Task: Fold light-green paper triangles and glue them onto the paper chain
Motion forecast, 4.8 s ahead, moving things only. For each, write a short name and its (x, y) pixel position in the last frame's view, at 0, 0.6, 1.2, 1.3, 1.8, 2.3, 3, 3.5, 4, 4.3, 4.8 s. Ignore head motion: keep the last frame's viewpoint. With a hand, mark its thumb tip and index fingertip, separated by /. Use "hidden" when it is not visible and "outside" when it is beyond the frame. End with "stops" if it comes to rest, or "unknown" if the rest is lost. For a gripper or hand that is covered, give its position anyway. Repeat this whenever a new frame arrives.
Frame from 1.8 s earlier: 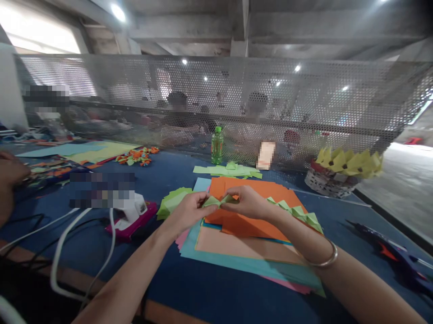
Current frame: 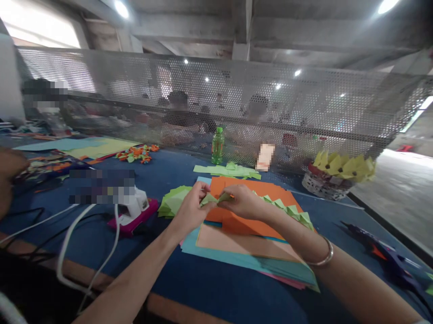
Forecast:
light-green folded paper chain: (260, 198) (259, 197) (261, 196) (260, 196) (259, 195) (256, 196) (248, 199) (250, 202) (259, 194) (257, 191) (256, 190)
left hand: (215, 202)/(209, 193) (213, 207)/(208, 195) (217, 206)/(215, 193) (219, 207)/(216, 195) (219, 204)/(217, 198) (216, 197)/(212, 195) (215, 200)/(213, 195) (215, 199)/(215, 198) (219, 195)/(217, 189) (219, 188)/(218, 182) (222, 191)/(221, 185)
right hand: (221, 203)/(220, 204) (221, 203)/(219, 206) (224, 202)/(223, 204) (224, 201)/(223, 204) (222, 202)/(223, 204) (224, 202)/(218, 206) (253, 195)/(250, 185) (295, 211)/(295, 206) (295, 206)/(294, 208) (298, 212)/(298, 211) (291, 212)/(291, 213)

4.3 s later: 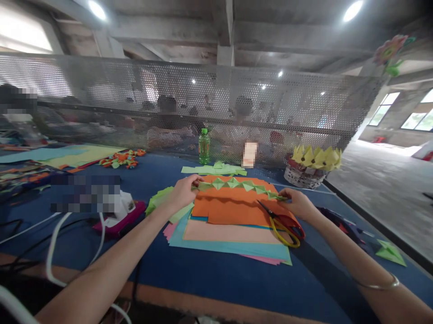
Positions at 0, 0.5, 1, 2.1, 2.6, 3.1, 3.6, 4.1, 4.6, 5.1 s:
light-green paper square: (175, 213) (175, 213) (175, 213) (175, 213) (175, 213) (175, 213) (175, 213) (179, 203) (178, 202) (197, 200)
left hand: (205, 185)/(204, 180) (208, 188)/(208, 183) (209, 187)/(210, 183) (254, 195)/(257, 184) (219, 188)/(218, 182) (211, 183)/(210, 178) (181, 214)/(181, 205) (179, 209)/(179, 200) (177, 204)/(175, 197) (207, 197)/(201, 197)
right hand: (278, 202)/(279, 200) (272, 202)/(273, 203) (276, 201)/(272, 201) (271, 200)/(271, 194) (269, 193)/(270, 189) (267, 187)/(269, 181) (269, 208)/(265, 196) (259, 219)/(254, 206) (258, 219)/(254, 206) (257, 211)/(253, 202)

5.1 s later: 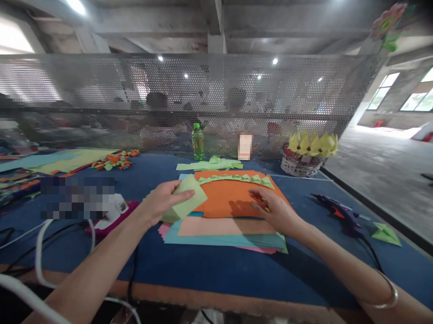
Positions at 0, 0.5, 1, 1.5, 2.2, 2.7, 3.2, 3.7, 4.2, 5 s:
light-green folded paper chain: (231, 178) (231, 178) (231, 178) (227, 178) (223, 165) (222, 175) (220, 174) (222, 174) (226, 176) (225, 165)
light-green paper square: (187, 196) (230, 215) (231, 223) stops
left hand: (199, 192)/(195, 192) (242, 212)/(236, 211) (201, 182)/(199, 177) (193, 183)/(191, 180) (201, 184)/(199, 183) (208, 185)/(207, 184) (209, 196)/(208, 195) (215, 194)/(212, 191) (221, 199)/(220, 194) (214, 191)/(214, 184)
right hand: (253, 203)/(249, 194) (243, 217)/(241, 201) (260, 191)/(258, 190) (261, 182)/(264, 180) (251, 179)/(254, 178) (246, 186)/(242, 180) (243, 199)/(233, 195) (241, 198)/(232, 194) (238, 198)/(238, 200) (250, 186)/(245, 187)

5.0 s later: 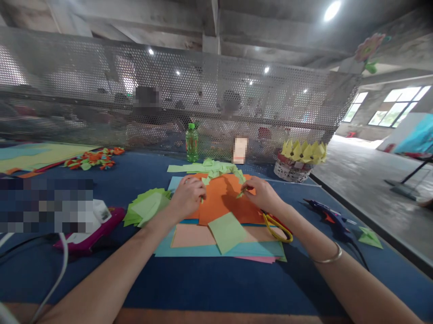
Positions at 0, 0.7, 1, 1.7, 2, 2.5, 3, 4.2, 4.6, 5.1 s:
light-green folded paper chain: (222, 169) (227, 183) stops
light-green paper square: (227, 232) (227, 232) (227, 232) (230, 225) (230, 229) (230, 229) (233, 232) (233, 238) stops
left hand: (209, 196)/(209, 189) (194, 183)/(194, 178) (208, 195)/(207, 192) (230, 220)/(229, 222) (235, 225)/(233, 226) (231, 225)/(231, 218) (224, 215)/(226, 213) (226, 233)/(223, 236) stops
right hand: (246, 191)/(242, 192) (262, 183)/(261, 178) (262, 199)/(253, 194) (250, 217)/(243, 212) (257, 229)/(237, 219) (244, 235)/(240, 241) (246, 236)/(242, 243) (240, 238)/(242, 234) (247, 235)/(241, 224) (245, 234)/(240, 221)

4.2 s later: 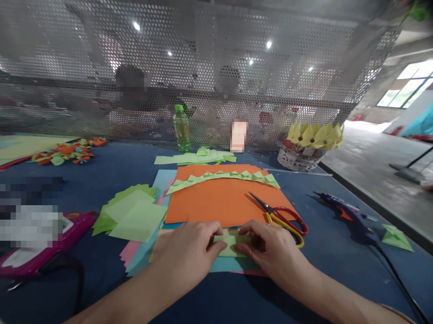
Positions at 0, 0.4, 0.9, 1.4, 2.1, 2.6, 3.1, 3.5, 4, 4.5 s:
left hand: (221, 240)/(218, 243) (218, 239)/(216, 246) (219, 236)/(216, 244) (222, 243)/(213, 248) (217, 236)/(209, 248) (214, 238)/(212, 240) (223, 272)/(233, 250) (227, 277)/(237, 250) (223, 277)/(235, 249) (221, 276)/(232, 251)
right hand: (239, 244)/(242, 238) (247, 240)/(240, 227) (245, 239)/(239, 223) (244, 239)/(240, 224) (245, 238)/(240, 221) (245, 237)/(239, 221) (245, 239)/(240, 219) (245, 239)/(241, 219) (247, 231)/(242, 220) (243, 248)/(239, 226)

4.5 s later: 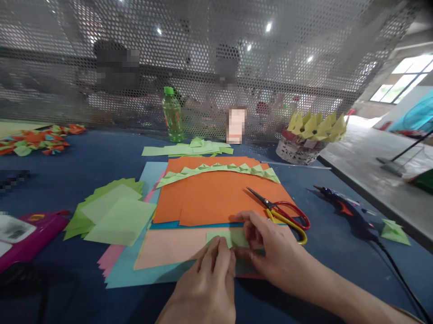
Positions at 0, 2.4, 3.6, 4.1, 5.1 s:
left hand: (217, 280)/(229, 252) (203, 299)/(214, 273) (229, 269)/(220, 269) (244, 290)/(228, 272) (233, 274)/(217, 282)
right hand: (242, 248)/(237, 224) (255, 252)/(235, 225) (258, 251)/(235, 224) (255, 251)/(235, 224) (254, 248)/(235, 223)

